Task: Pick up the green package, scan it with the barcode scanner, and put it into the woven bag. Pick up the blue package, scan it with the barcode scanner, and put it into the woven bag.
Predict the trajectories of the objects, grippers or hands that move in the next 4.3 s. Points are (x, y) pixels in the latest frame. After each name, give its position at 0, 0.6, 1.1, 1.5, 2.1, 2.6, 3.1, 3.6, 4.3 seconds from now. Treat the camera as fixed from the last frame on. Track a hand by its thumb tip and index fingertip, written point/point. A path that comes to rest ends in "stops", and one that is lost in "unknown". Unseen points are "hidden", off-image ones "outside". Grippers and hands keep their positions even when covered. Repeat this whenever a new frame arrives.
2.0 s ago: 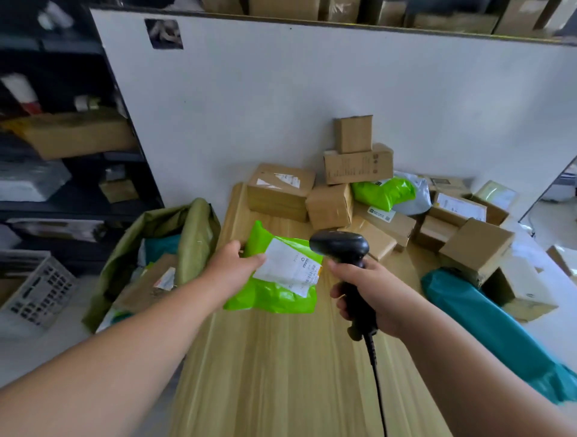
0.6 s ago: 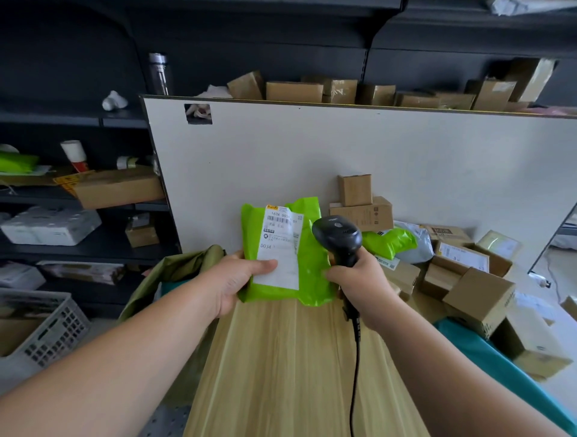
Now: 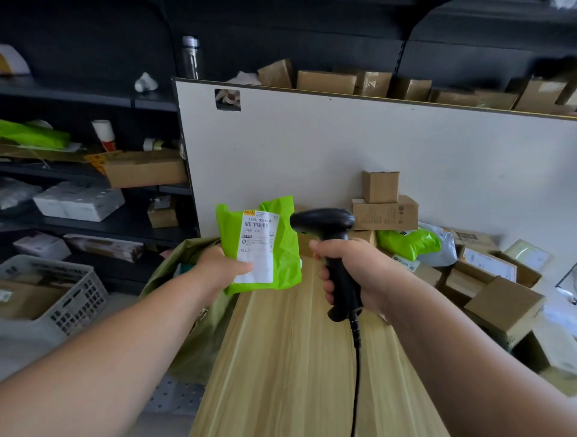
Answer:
black barcode scanner: (334, 252) (291, 247) (230, 238) (198, 237) (218, 268) (239, 279) (372, 322) outside outside
green plastic package: (260, 246) (234, 249) (196, 253) (175, 256) (185, 306) (170, 303) stops
teal-blue plastic package: (465, 343) (465, 343) (465, 343) (465, 343) (465, 343) (465, 343) (465, 343) (465, 343) (489, 403)
left hand: (251, 269)/(252, 254) (228, 271)/(228, 258) (187, 273)/(189, 261) (166, 273)/(166, 262) (175, 301)/(163, 293) (206, 282)/(201, 256) (310, 304)/(305, 266) (539, 415)/(511, 360) (518, 413)/(501, 418)
right hand: (308, 247)/(318, 259) (265, 246)/(278, 257) (208, 238)/(217, 246) (177, 237)/(186, 245) (202, 270)/(209, 273) (220, 279)/(229, 281) (349, 322)/(354, 323) outside outside

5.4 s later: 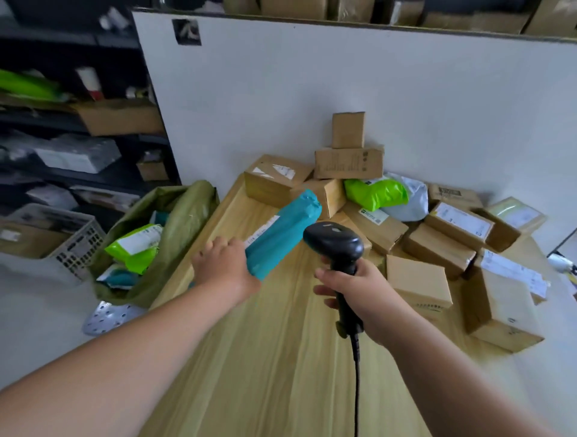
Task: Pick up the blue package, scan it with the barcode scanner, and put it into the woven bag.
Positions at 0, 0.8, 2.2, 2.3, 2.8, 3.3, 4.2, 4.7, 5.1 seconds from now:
black barcode scanner: (342, 266) (263, 261) (241, 239) (239, 233) (205, 213) (141, 172) (139, 184) (153, 203) (168, 212)
teal-blue plastic package: (275, 239) (229, 273) (196, 227) (188, 222) (157, 216) (111, 196) (115, 220) (139, 230) (154, 245)
left hand: (255, 274)/(240, 248) (219, 251)/(210, 240) (187, 237)/(191, 223) (178, 232)/(182, 217) (150, 226)/(153, 212) (106, 201)/(109, 187) (116, 210)/(115, 206) (146, 229)/(155, 215) (159, 252)/(169, 236)
right hand: (315, 268)/(320, 256) (244, 261)/(251, 258) (216, 233)/(223, 238) (211, 227)/(220, 235) (178, 211)/(185, 223) (119, 173)/(123, 182) (121, 183)/(130, 189) (137, 202)/(147, 206) (156, 212)/(161, 215)

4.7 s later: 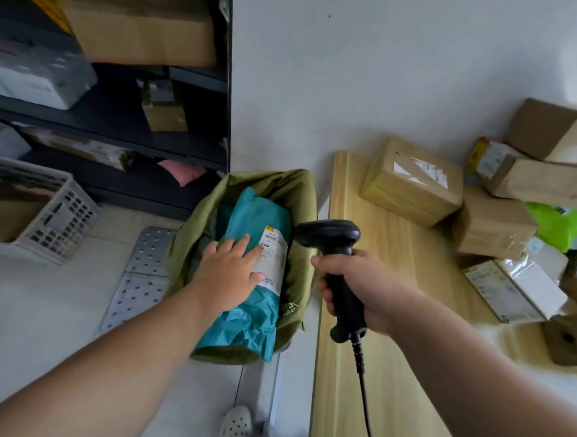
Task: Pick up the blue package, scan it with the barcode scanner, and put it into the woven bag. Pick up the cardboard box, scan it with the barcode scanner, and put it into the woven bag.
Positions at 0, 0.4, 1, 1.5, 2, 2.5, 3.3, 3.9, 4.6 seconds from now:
black barcode scanner: (337, 266) (354, 277) (459, 328) outside outside outside outside outside outside
teal-blue plastic package: (252, 270) (256, 277) (252, 293) stops
oblong labelled cardboard box: (562, 341) (562, 341) (562, 341) (562, 341) (562, 341) outside (546, 318) (367, 253) (450, 301)
left hand: (265, 269)/(262, 238) (267, 288)/(267, 257) (341, 276)/(330, 229) (550, 324)/(556, 271) outside outside outside (412, 312)/(386, 268) outside/(464, 269)
right hand: (308, 263)/(314, 265) (328, 273)/(332, 275) (429, 320)/(429, 318) outside outside outside outside outside (576, 346)/outside

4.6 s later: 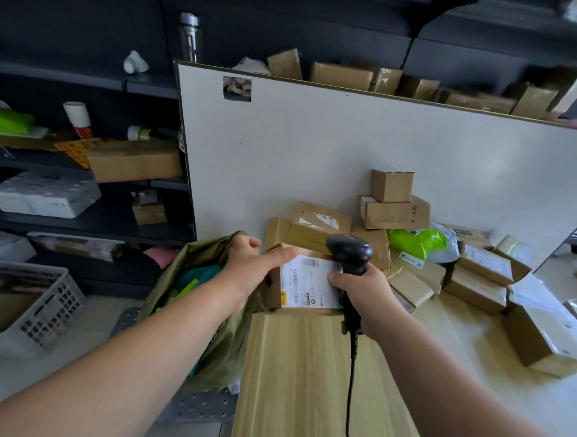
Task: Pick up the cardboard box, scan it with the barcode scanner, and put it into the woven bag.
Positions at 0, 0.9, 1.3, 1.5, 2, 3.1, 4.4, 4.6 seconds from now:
black barcode scanner: (352, 270) (448, 293) (446, 296) (441, 293) (375, 292) (238, 253) (270, 280) (296, 282)
oblong labelled cardboard box: (302, 281) (383, 278) (369, 275) (338, 282) (261, 296) (184, 278) (217, 277) (217, 277)
left hand: (301, 250)/(267, 243) (392, 294)/(355, 246) (383, 281)/(347, 253) (347, 284)/(309, 249) (271, 295)/(232, 255) (186, 272)/(162, 251) (220, 291)/(215, 268) (243, 284)/(239, 261)
right hand: (328, 273)/(335, 264) (421, 291)/(430, 280) (421, 296)/(422, 286) (418, 289)/(418, 289) (351, 291)/(362, 303) (216, 250)/(225, 261) (253, 277)/(260, 284) (278, 278)/(284, 283)

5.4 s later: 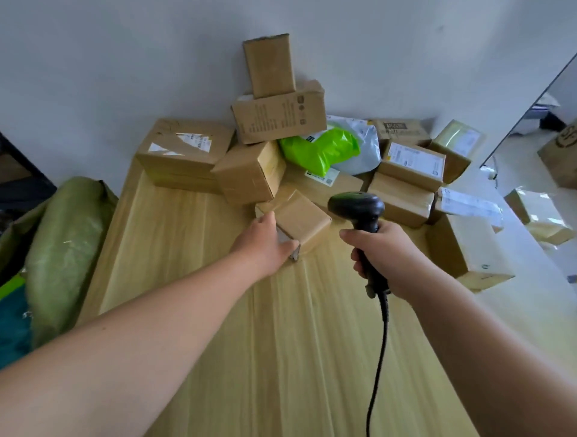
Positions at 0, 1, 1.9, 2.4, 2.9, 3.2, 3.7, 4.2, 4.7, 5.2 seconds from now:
black barcode scanner: (365, 231) (393, 269) (348, 260) (213, 224) (92, 228) (45, 231) outside outside outside outside
taped labelled cardboard box: (296, 221) (336, 253) (293, 245) (163, 223) (87, 226) (83, 221) (6, 220) outside outside outside
left hand: (298, 238)/(272, 211) (353, 269)/(342, 243) (298, 251)/(293, 256) (83, 199)/(117, 212) outside/(49, 227) (3, 241)/(28, 232) outside outside outside outside
right hand: (340, 232)/(345, 234) (372, 263)/(378, 262) (323, 264)/(326, 266) (177, 236)/(190, 218) (64, 256)/(71, 233) (10, 255)/(30, 235) outside outside outside outside

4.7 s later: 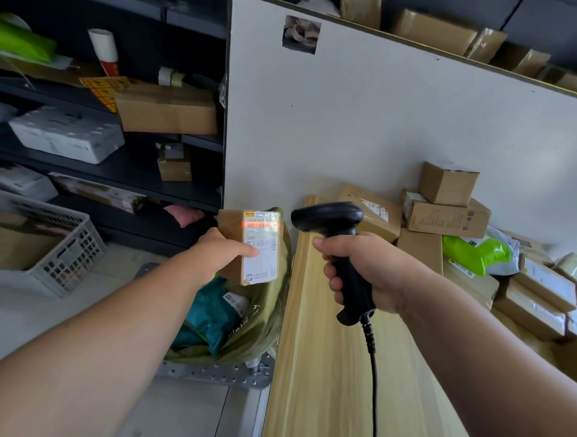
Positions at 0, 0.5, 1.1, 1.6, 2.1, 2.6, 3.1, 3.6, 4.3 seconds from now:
black barcode scanner: (340, 249) (303, 249) (293, 258) (283, 262) (249, 275) (232, 269) (244, 250) (257, 256) (451, 312)
taped labelled cardboard box: (251, 246) (232, 262) (234, 270) (230, 268) (226, 257) stops
left hand: (256, 253)/(236, 239) (236, 266)/(221, 255) (233, 270)/(222, 237) (224, 261)/(209, 242) (194, 278)/(180, 273) (168, 242)/(163, 254) (173, 224)/(164, 236) (195, 236)/(186, 219) (359, 265)/(356, 233)
right hand: (310, 246)/(319, 260) (276, 246)/(283, 256) (272, 257)/(278, 263) (261, 264)/(269, 270) (231, 280)/(236, 282) (215, 271)/(221, 272) (226, 250)/(235, 249) (237, 257)/(245, 257) (426, 310)/(432, 316)

